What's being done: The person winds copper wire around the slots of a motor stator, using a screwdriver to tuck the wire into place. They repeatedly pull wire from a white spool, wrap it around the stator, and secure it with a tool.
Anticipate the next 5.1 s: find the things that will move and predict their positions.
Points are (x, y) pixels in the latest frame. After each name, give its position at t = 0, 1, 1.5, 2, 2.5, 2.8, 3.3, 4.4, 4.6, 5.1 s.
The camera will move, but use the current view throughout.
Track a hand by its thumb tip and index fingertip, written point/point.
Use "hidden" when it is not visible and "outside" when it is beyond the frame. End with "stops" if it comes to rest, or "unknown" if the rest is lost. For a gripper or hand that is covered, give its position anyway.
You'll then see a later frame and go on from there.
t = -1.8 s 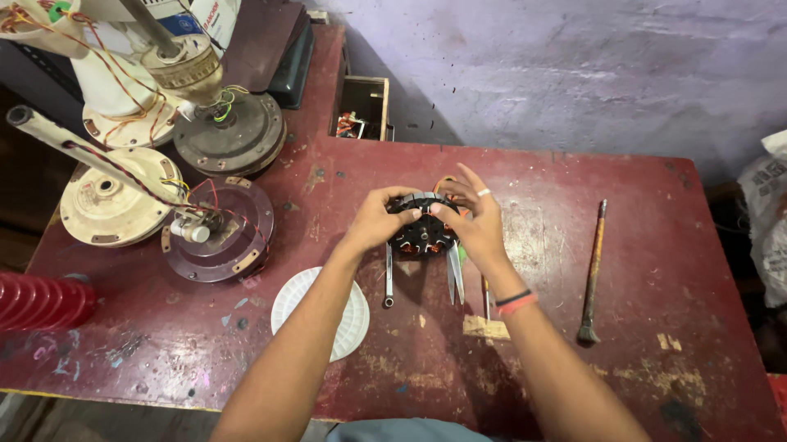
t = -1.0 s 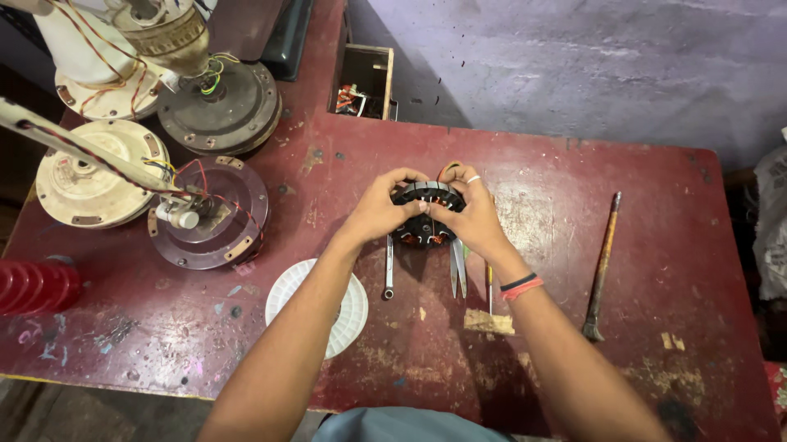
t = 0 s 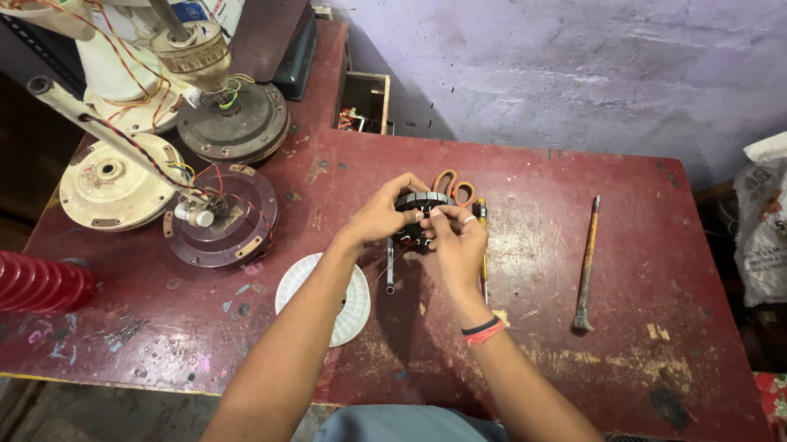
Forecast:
thin copper wire strand: (427, 226) (395, 263) (403, 290) (427, 249) (428, 265) (425, 259) (421, 275) (418, 272) (419, 277) (418, 283)
left hand: (421, 216)/(426, 196) (422, 230)/(436, 202) (424, 220)/(428, 195) (418, 210)/(423, 188) (425, 205)/(420, 186) (423, 205)/(419, 186) (422, 204)/(420, 186) (412, 193)/(418, 183) (416, 200)/(417, 185) (409, 187)/(421, 185)
right hand: (435, 211)/(434, 210) (441, 216)/(439, 213) (420, 239)/(414, 236) (434, 259)/(422, 257) (432, 217)/(429, 219) (427, 275)/(421, 281) (436, 237)/(428, 234) (432, 229)/(425, 229) (426, 225)/(420, 227) (417, 317)/(409, 319)

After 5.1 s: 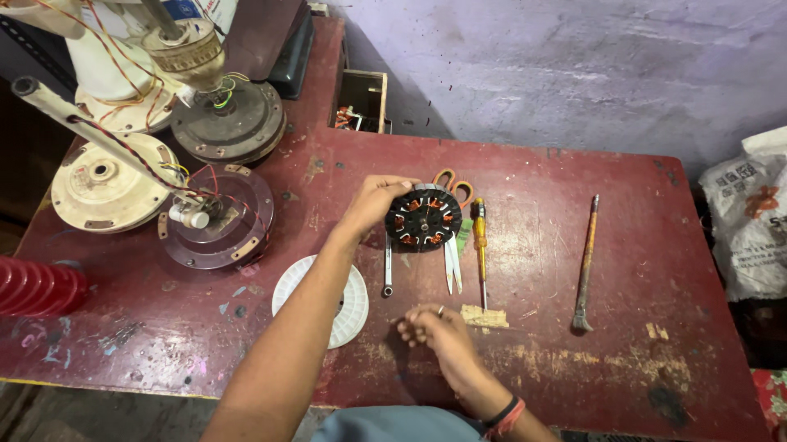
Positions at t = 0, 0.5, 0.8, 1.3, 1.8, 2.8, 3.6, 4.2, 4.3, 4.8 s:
thin copper wire strand: (418, 282) (417, 266) (421, 253) (422, 239) (422, 226) (424, 262) (428, 223) (422, 257) (421, 240) hidden
left hand: (408, 186)/(420, 184) (409, 187)/(421, 185) (408, 188)/(421, 183) (405, 193)/(417, 173) (406, 193)/(420, 184) (418, 199)/(423, 188) (421, 204)/(417, 187) (418, 199)/(413, 184) (417, 199)/(410, 192) (427, 222)/(427, 227)
right hand: (417, 317)/(408, 319) (424, 233)/(422, 228) (433, 213)/(431, 208) (429, 193)/(429, 187) (425, 233)/(422, 230) (431, 276)/(423, 282) (431, 230)/(427, 237) (453, 271)/(460, 249) (456, 230)/(464, 197) (440, 205)/(433, 184)

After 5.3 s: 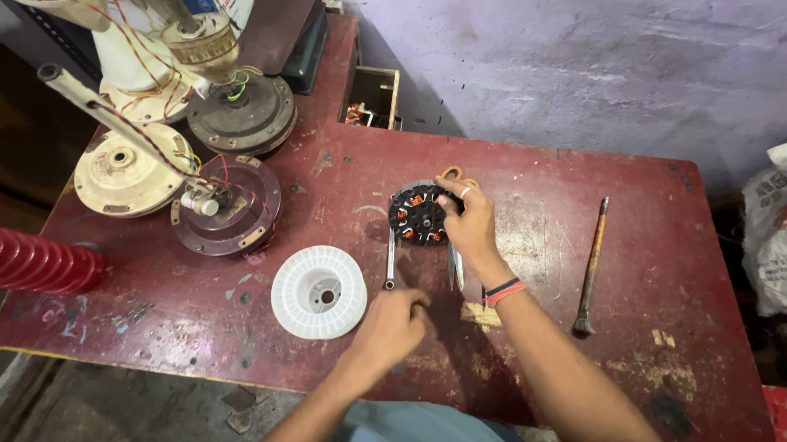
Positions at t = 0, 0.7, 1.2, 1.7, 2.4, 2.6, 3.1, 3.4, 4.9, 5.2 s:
white plastic wire spool: (318, 292) (318, 292) (318, 292) (318, 292) (338, 265) (345, 252) (345, 277) (304, 241) (347, 294) (347, 294)
left hand: (420, 299)/(427, 293) (446, 212)/(435, 224) (430, 225)/(433, 220) (404, 307)/(398, 286) (330, 269)/(302, 214) (336, 255)/(317, 200) (326, 281)/(297, 197) (304, 239)/(241, 199) (416, 240)/(406, 236) (405, 214)/(401, 215)
right hand: (443, 198)/(439, 177) (443, 201)/(438, 178) (443, 198)/(440, 177) (444, 200)/(443, 176) (351, 370)/(368, 356) (360, 353)/(351, 348) (405, 253)/(397, 248) (392, 287)/(387, 278) (434, 229)/(424, 204) (434, 232)/(422, 207)

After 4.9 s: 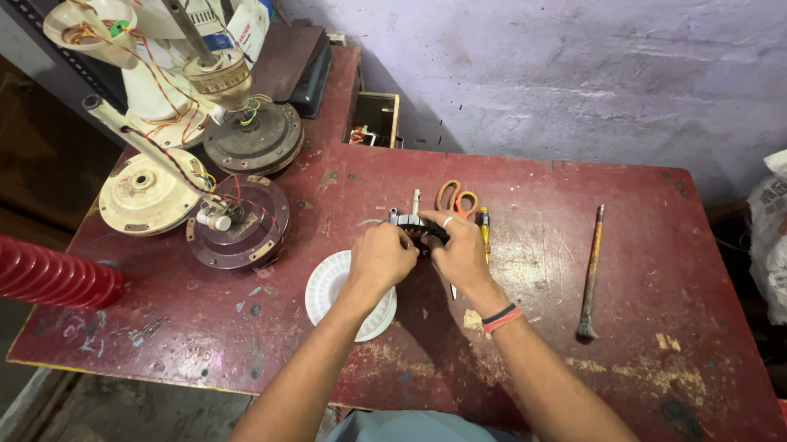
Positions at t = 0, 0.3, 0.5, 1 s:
left hand: (417, 248)/(408, 246) (406, 224)/(402, 225) (391, 209)/(390, 214) (377, 214)/(380, 219)

